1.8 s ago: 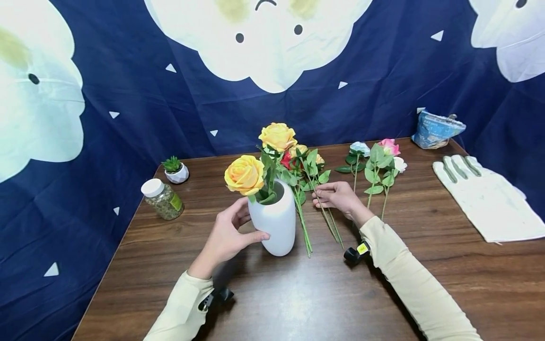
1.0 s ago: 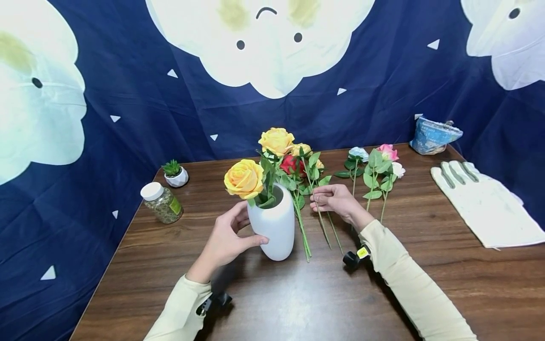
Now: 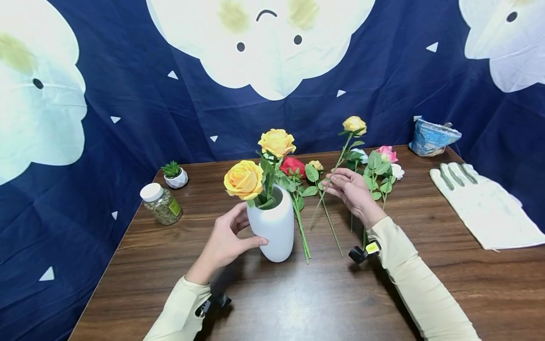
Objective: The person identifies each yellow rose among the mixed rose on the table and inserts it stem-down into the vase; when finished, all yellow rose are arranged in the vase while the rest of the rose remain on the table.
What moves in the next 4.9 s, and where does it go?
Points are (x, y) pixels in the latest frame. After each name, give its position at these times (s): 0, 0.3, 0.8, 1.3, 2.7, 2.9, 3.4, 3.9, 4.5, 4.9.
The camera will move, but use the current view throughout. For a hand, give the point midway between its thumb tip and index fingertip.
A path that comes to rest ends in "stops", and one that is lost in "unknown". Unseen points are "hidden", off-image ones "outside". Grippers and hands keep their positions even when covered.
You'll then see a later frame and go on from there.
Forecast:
yellow rose: (354, 126) (382, 125) (413, 129) (426, 132) (437, 111) (442, 109) (439, 102) (441, 99) (440, 98) (432, 97)
right hand: (325, 176) (339, 166) (352, 159) (359, 156) (363, 144) (364, 145) (360, 145) (356, 146) (344, 152) (328, 162)

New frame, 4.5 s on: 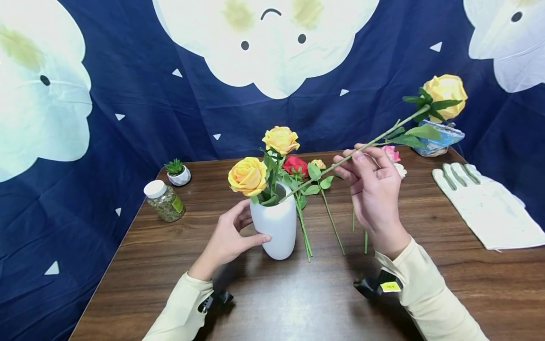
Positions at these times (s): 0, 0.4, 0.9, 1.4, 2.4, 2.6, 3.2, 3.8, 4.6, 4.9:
yellow rose: (444, 97) (436, 96) (382, 101) (343, 101) (310, 138) stops
right hand: (348, 150) (332, 159) (299, 176) (287, 181) (290, 194) (299, 196) (340, 168) (330, 185) (326, 194) (323, 196)

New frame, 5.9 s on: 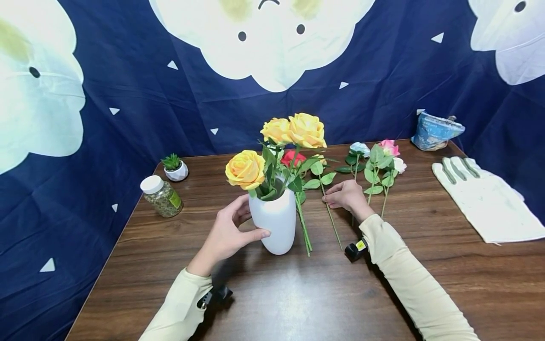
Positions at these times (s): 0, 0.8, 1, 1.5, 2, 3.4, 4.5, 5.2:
yellow rose: (318, 160) (324, 159) (325, 158) (335, 149) (349, 138) (432, 134) (487, 106) (494, 96)
right hand: (318, 197) (322, 194) (323, 193) (328, 186) (331, 176) (368, 149) (398, 128) (395, 137)

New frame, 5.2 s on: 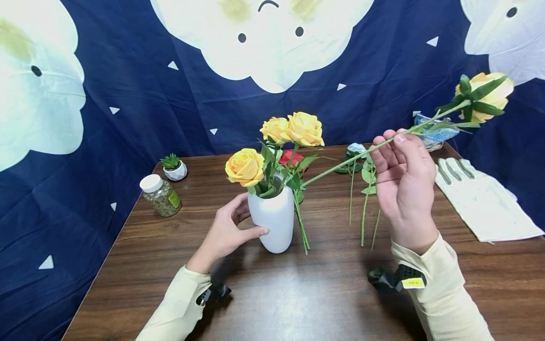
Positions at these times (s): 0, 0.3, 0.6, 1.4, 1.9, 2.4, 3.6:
yellow rose: (485, 97) (480, 96) (489, 95) (492, 108) (441, 112) (380, 109) (330, 131)
right hand: (391, 136) (383, 139) (376, 142) (350, 155) (319, 166) (295, 172) (278, 183)

